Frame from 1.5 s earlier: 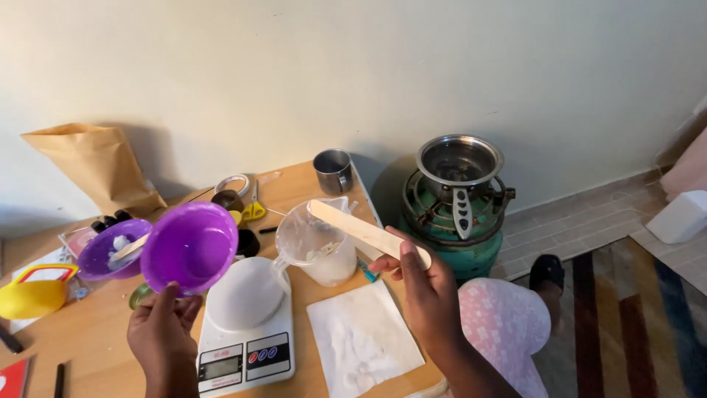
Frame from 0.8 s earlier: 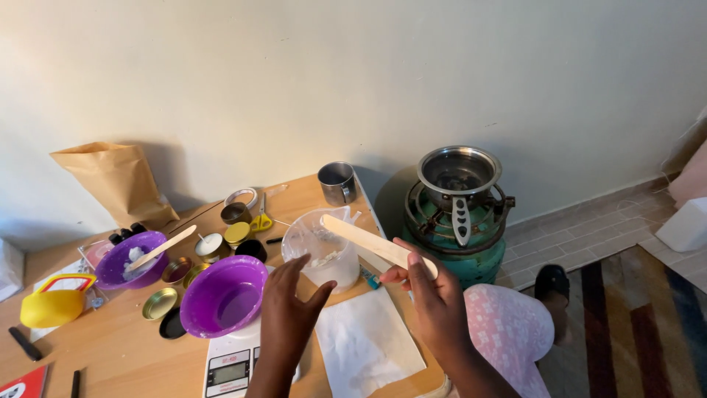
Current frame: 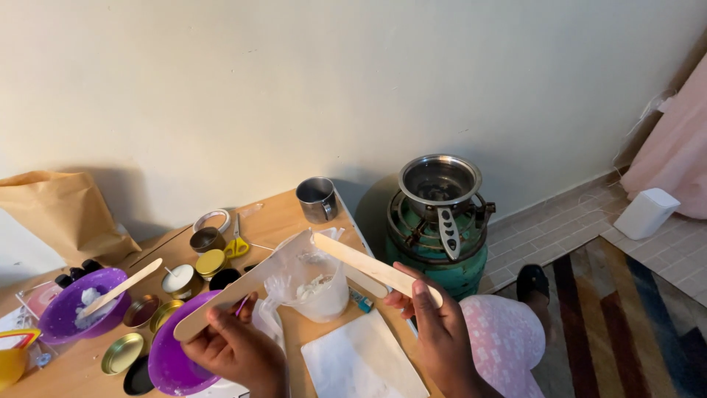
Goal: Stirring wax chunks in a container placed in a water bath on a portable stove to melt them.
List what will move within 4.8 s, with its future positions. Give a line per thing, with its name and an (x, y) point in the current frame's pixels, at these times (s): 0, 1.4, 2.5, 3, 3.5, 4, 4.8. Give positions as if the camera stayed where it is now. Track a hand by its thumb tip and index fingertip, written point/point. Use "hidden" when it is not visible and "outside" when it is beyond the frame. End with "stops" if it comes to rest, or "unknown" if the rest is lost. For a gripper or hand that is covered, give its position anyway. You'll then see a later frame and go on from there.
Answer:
wooden craft stick with rounded ends: (377, 269) (365, 284) (365, 284) (358, 289) (335, 308) (340, 295) (343, 295)
wooden craft stick with a cut end: (243, 286) (267, 299) (252, 294) (240, 314) (248, 319) (243, 321) (248, 318)
left hand: (211, 313)/(200, 317) (252, 322)/(238, 342) (228, 316)/(220, 330) (228, 350)/(221, 327) (237, 345)/(228, 345) (230, 349)/(224, 348) (230, 349)/(225, 348)
right hand: (421, 284)/(398, 266) (396, 301)/(379, 282) (398, 304)/(386, 276) (390, 312)/(377, 289) (362, 339)/(342, 313) (365, 322)/(348, 297) (370, 322)/(355, 295)

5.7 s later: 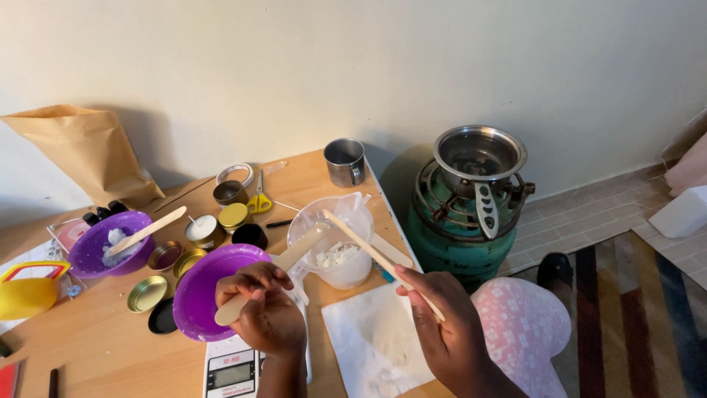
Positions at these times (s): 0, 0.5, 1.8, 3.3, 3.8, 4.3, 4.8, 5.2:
wooden craft stick with rounded ends: (383, 264) (406, 253) (394, 329) (376, 334) stops
wooden craft stick with a cut end: (272, 274) (271, 277) (381, 265) (491, 239) (506, 237) (567, 352) (530, 325) (596, 324)
clear plastic measuring jug with wax: (331, 241) (331, 241) (331, 241) (335, 228) (351, 167) (455, 214) (482, 229) (463, 238)
left hand: (261, 293)/(254, 294) (264, 299)/(254, 301) (391, 294)/(393, 294) (315, 260)/(317, 268) (342, 209)/(337, 211) (437, 264)/(434, 255) (543, 353)/(519, 294) (479, 344)/(465, 311)
right hand: (415, 299)/(402, 267) (441, 283)/(429, 257) (438, 300)/(421, 302) (510, 286)/(499, 288) (523, 281)/(512, 290) (522, 293)/(500, 280) (497, 308)/(490, 296) (524, 296)/(492, 303)

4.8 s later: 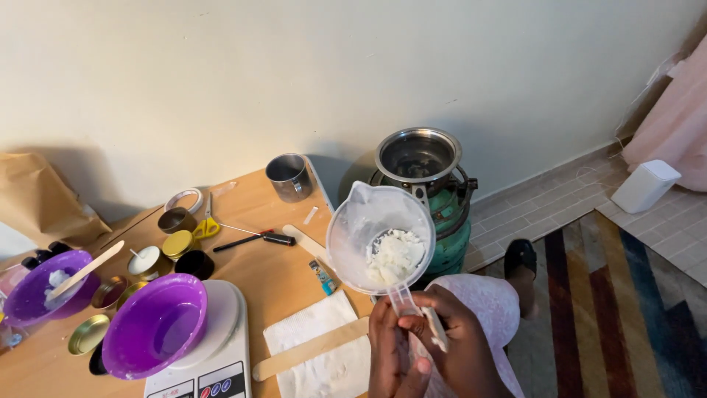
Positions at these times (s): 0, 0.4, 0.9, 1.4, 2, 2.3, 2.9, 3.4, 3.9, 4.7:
wooden craft stick with a cut end: (435, 328) (505, 318) (567, 284) (600, 216) (543, 174) (529, 193) (479, 213) (562, 222) (549, 252) (507, 258)
clear plastic measuring jug with wax: (381, 240) (379, 248) (448, 232) (465, 212) (425, 180) (429, 185) (437, 143) (377, 103) (405, 121) (398, 135)
left hand: (424, 359)/(420, 299) (390, 353)/(375, 321) (366, 335)/(359, 318) (372, 327)/(362, 319) (353, 350)/(364, 340) (373, 330)/(377, 328) (460, 174)/(468, 193) (369, 142)/(378, 160) (387, 146)/(383, 165) (368, 157)/(374, 178)
right hand: (404, 315)/(399, 303) (436, 299)/(413, 307) (501, 283)/(478, 289) (509, 250)/(491, 247) (461, 212)/(452, 207) (460, 219)/(452, 218) (443, 206)/(440, 202) (489, 230)/(478, 226) (494, 262)/(484, 259) (467, 265)/(459, 267)

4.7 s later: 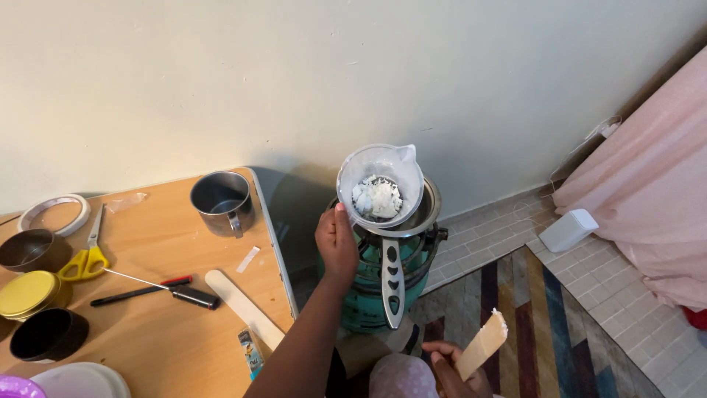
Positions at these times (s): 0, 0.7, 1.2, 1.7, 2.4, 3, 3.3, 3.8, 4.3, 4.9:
wooden craft stick with a cut end: (481, 348) (461, 329) hidden hidden (423, 212) (398, 212) (403, 206) (423, 199) (412, 201) (398, 218)
clear plastic measuring jug with wax: (380, 188) (383, 189) (382, 187) (394, 195) (394, 193) (396, 197) (394, 196) (391, 195) stops

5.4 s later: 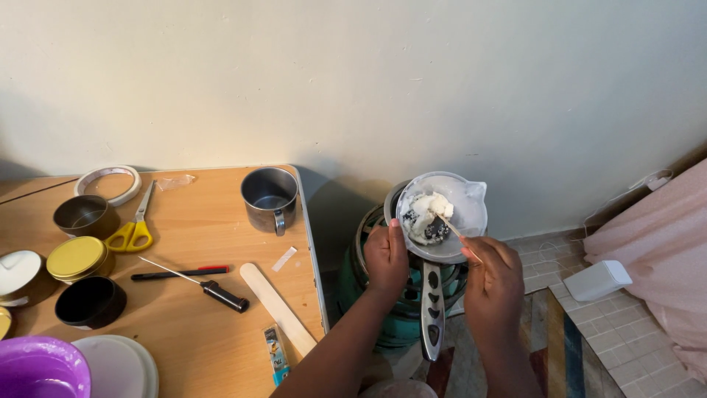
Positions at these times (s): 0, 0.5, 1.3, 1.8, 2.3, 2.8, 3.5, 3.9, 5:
wooden craft stick with a cut end: (460, 235) (482, 238) (460, 237) (446, 235) (454, 229) (445, 254) (468, 234) (448, 249) (447, 243)
right hand: (480, 259)/(464, 238) (498, 252)/(496, 241) (475, 250)/(470, 239) (464, 248)/(460, 237) (471, 248)/(467, 235) (461, 260)/(453, 250) (496, 244)/(491, 229) (468, 257)/(455, 245) (466, 237)/(445, 237)

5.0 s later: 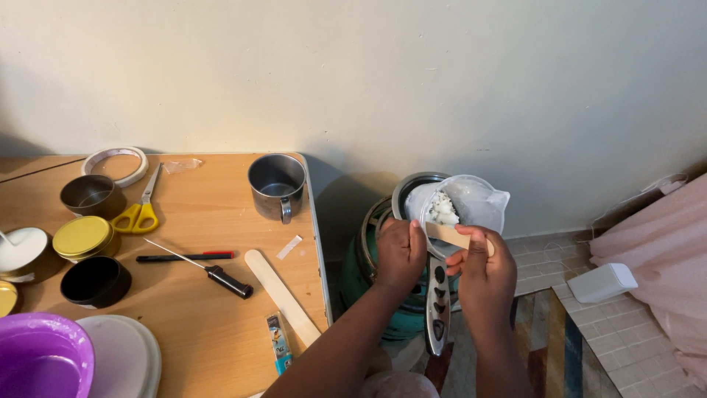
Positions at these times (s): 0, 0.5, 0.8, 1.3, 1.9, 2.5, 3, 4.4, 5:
wooden craft stick with a cut end: (458, 238) (471, 245) (469, 238) (473, 228) (482, 226) (490, 235) (453, 237) (475, 246) (491, 236)
right hand: (478, 232)/(456, 231) (463, 240)/(456, 243) (469, 239)/(469, 242) (473, 231)/(477, 232) (495, 231)/(495, 228) (509, 234)/(500, 238) (468, 241)/(458, 229) (471, 242)/(464, 230) (505, 242)/(495, 233)

